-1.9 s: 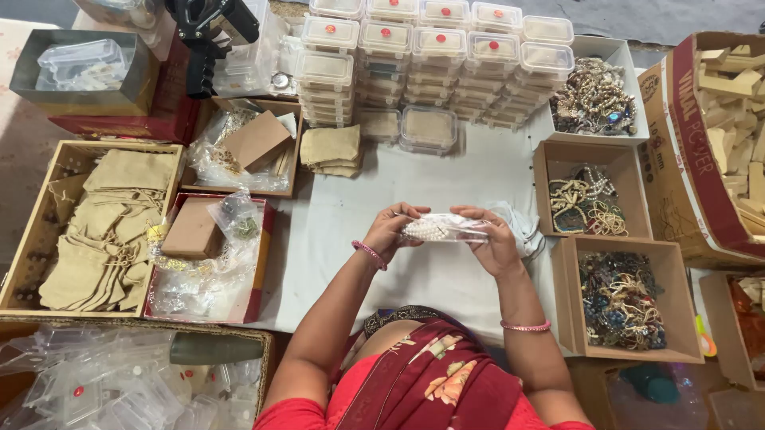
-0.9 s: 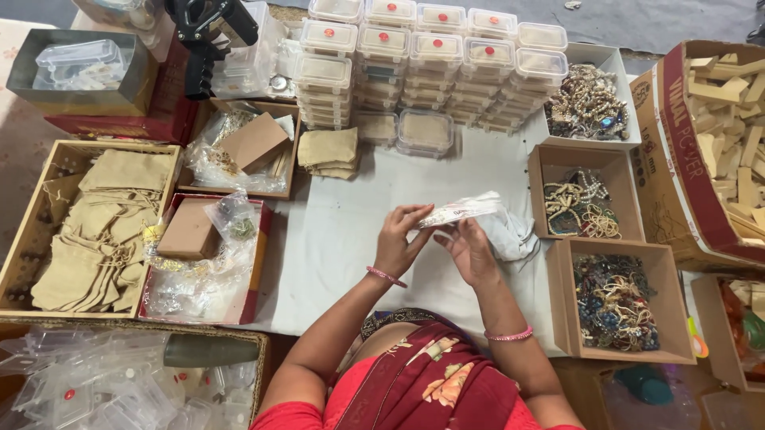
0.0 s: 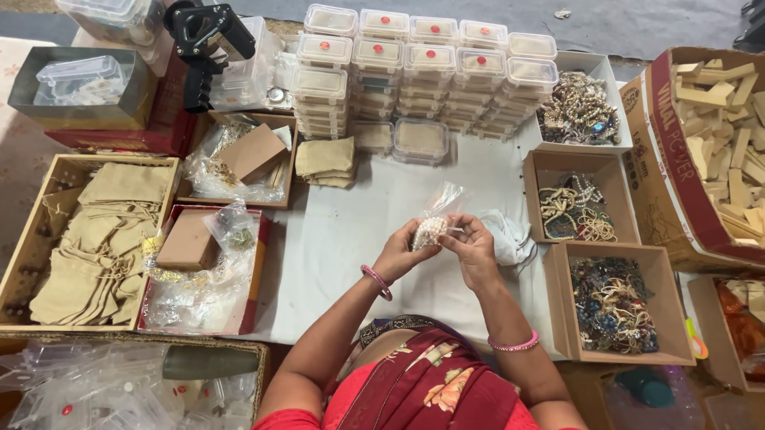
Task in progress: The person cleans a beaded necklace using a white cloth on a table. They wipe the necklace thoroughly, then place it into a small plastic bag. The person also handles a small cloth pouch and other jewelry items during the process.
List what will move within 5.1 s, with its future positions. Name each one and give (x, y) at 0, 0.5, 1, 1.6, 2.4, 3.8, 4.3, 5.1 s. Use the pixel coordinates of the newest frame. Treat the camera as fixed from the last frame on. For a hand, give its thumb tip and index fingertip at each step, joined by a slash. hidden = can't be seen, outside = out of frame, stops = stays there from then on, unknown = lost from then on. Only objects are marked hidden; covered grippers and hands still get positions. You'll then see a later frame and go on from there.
clear plastic bag of white pearl beads: (432, 228) (443, 237) (451, 240) (430, 228) (426, 227) (431, 236) (434, 239) (450, 249)
left hand: (438, 247)/(437, 227) (446, 260)/(428, 209) (450, 263)/(453, 254) (432, 246)/(432, 228) (419, 247)/(419, 225) (432, 239)/(429, 222) (437, 243)/(433, 229) (453, 256)/(450, 239)
right hand: (444, 238)/(452, 218) (455, 226)/(451, 219) (455, 226)/(450, 216) (445, 241)/(436, 233) (429, 254)/(425, 234) (459, 234)/(451, 223) (456, 234)/(451, 229) (464, 239)/(464, 224)

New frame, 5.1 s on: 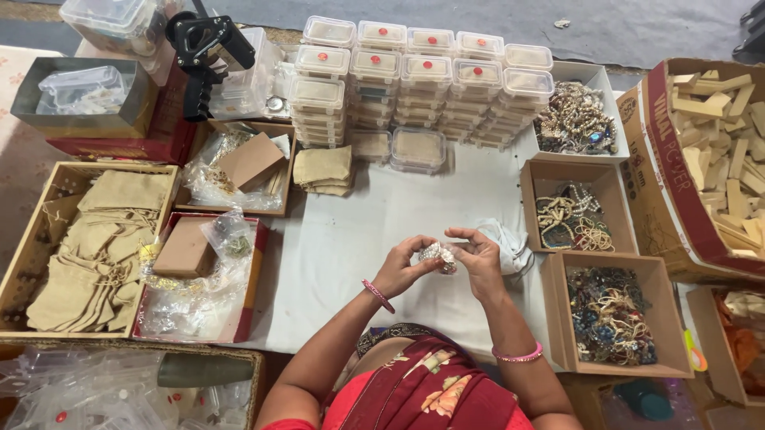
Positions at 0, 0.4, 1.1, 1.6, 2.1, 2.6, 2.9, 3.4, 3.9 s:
clear plastic bag of white pearl beads: (438, 256) (438, 252) (432, 256) (420, 256) (407, 248) (419, 250) (416, 250) (427, 258) (423, 264)
left hand: (439, 263)/(438, 246) (444, 254)/(437, 236) (438, 261)/(434, 242) (425, 261)/(420, 246) (416, 259)/(412, 237) (420, 248)/(420, 233) (405, 243)/(409, 237) (233, 82)/(156, 66) (150, 103)/(92, 108)
right hand: (452, 246)/(452, 231) (455, 251)/(445, 233) (447, 254)/(439, 236) (439, 249)/(433, 237) (425, 244)/(422, 238) (434, 242)/(432, 234) (431, 242)/(429, 236) (440, 253)/(441, 246) (437, 261)/(438, 251)

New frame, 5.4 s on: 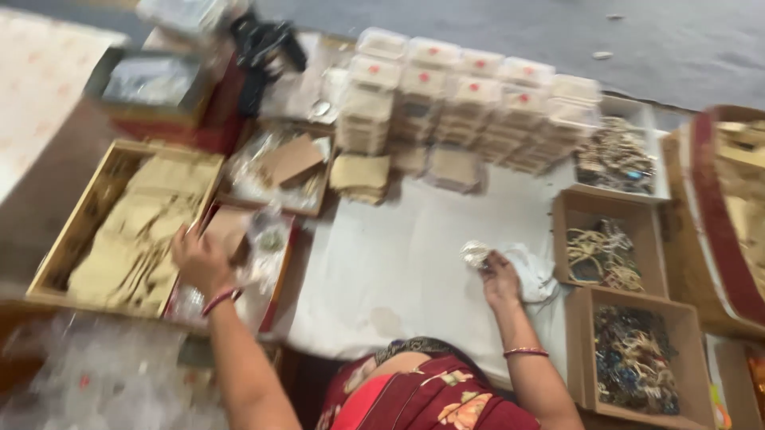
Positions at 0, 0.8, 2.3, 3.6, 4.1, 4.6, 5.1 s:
clear plastic bag of white pearl beads: (476, 254) (473, 245) (473, 241) (450, 259) (452, 252) hidden hidden
beige cloth pouch: hidden hidden (276, 128) (433, 224) (434, 224) (449, 227) (442, 227)
left hand: (210, 235)/(199, 226) (157, 256)/(148, 252) (318, 167)/(309, 149) (438, 251)/(440, 247) (438, 258)/(438, 246) (441, 254)/(436, 250) (426, 256)/(426, 245)
right hand: (491, 255)/(492, 249) (487, 242)/(489, 238) (488, 237)/(487, 233) (460, 258)/(468, 262) (451, 257)/(462, 249) (443, 258)/(443, 247) (447, 260)/(441, 250)

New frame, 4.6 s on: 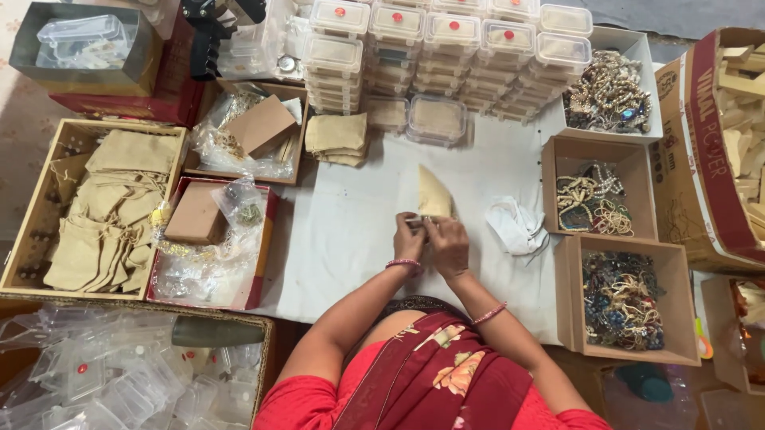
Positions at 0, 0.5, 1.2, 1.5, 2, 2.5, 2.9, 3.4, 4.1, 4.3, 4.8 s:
beige cloth pouch: (434, 196) (426, 195) (422, 188) (423, 183) (421, 183) (420, 212) (419, 228) (415, 230) (414, 224) (412, 221) (397, 232)
left hand: (427, 224)/(422, 220) (411, 228)/(411, 216) (408, 227)/(405, 214) (409, 218)/(407, 202) (417, 202)/(413, 194) (420, 209)/(419, 198) (422, 221)/(423, 215) (396, 252)/(403, 242) (406, 244)/(404, 238) (404, 242)/(400, 236) (403, 248)/(393, 220)
right hand: (429, 230)/(428, 219) (434, 232)/(426, 221) (431, 214)/(423, 200) (432, 204)/(424, 194) (431, 203)/(432, 189) (428, 214)/(427, 201) (427, 223)/(424, 218) (438, 256)/(436, 248) (410, 266)/(414, 239) (414, 253)/(408, 239) (406, 214)/(398, 212)

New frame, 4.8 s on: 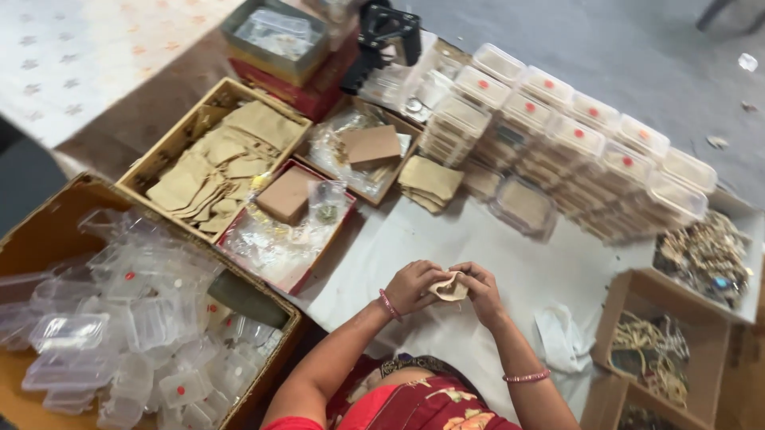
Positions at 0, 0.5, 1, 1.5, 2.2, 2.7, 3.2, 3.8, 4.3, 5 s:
beige cloth pouch: (448, 288) (432, 242) (436, 156) (432, 155) (448, 162) stops
cream beaded necklace: (635, 336) (635, 336) (635, 336) (635, 336) (635, 336) (635, 336) (635, 336) (635, 336) (643, 326) (538, 286)
left hand: (446, 304)/(450, 276) (424, 236)/(413, 235) (418, 152)/(409, 139) (443, 174)/(441, 147) (396, 236)/(388, 212) (231, 261)/(217, 254) (401, 251)/(400, 240) (407, 279)/(414, 248) (406, 275)/(416, 245) (442, 267)/(442, 240)
right hand: (460, 275)/(451, 270) (437, 255)/(439, 237) (453, 160)/(466, 152) (450, 168)/(461, 163) (529, 230)/(546, 211) (482, 268)/(495, 251) (541, 302)/(549, 290) (720, 335)/(723, 335) (663, 323)/(654, 331) (640, 294)/(661, 288)

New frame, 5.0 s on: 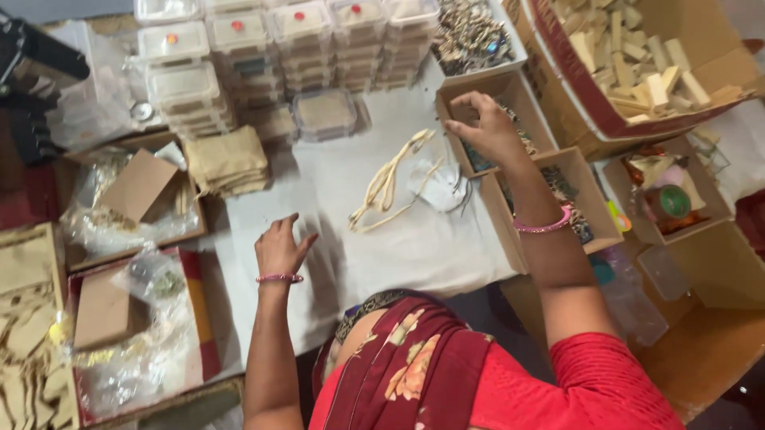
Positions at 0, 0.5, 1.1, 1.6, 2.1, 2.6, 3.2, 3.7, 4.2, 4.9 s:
cream beaded necklace: (385, 185) (377, 209) (396, 221) (377, 222) (362, 222) (358, 223) (332, 229) (371, 216) (338, 226) (367, 221)
white cleaning cloth: (440, 185) (440, 185) (440, 185) (440, 185) (441, 177) (432, 174) (374, 203) (307, 225) (369, 184) (354, 216)
left hand: (314, 236)/(293, 216) (357, 244)/(357, 228) (404, 198)/(401, 183) (422, 208)/(432, 211) (285, 239)/(277, 238) (294, 242)/(288, 238) (278, 241)/(269, 239) (284, 245)/(273, 241) (286, 244)/(275, 243) (327, 228)/(319, 218)
right hand: (447, 125)/(456, 105) (410, 223)/(387, 207) (400, 194)/(394, 185) (395, 224)/(363, 227) (424, 198)/(434, 177) (432, 195)/(423, 181) (389, 221)/(376, 212) (333, 240)/(316, 234) (381, 208)/(370, 193) (372, 234)/(354, 226)

